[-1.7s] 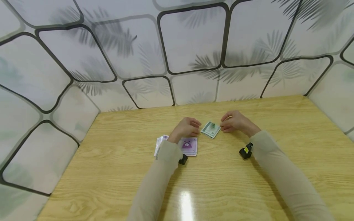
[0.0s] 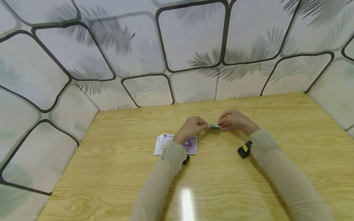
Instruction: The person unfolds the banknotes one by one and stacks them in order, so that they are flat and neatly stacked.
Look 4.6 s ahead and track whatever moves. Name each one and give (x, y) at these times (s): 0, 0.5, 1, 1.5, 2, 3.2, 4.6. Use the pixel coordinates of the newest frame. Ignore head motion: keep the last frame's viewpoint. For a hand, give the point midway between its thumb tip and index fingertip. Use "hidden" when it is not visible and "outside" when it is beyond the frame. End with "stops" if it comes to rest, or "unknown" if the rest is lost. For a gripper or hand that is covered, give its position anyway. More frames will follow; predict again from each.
green banknote: (215, 127) (215, 123) (210, 118) (207, 121) (203, 121) (193, 126) (182, 135)
left hand: (209, 126) (199, 116) (193, 117) (190, 116) (186, 118) (175, 123) (166, 131)
right hand: (218, 121) (216, 117) (220, 117) (219, 116) (219, 117) (210, 123) (199, 131)

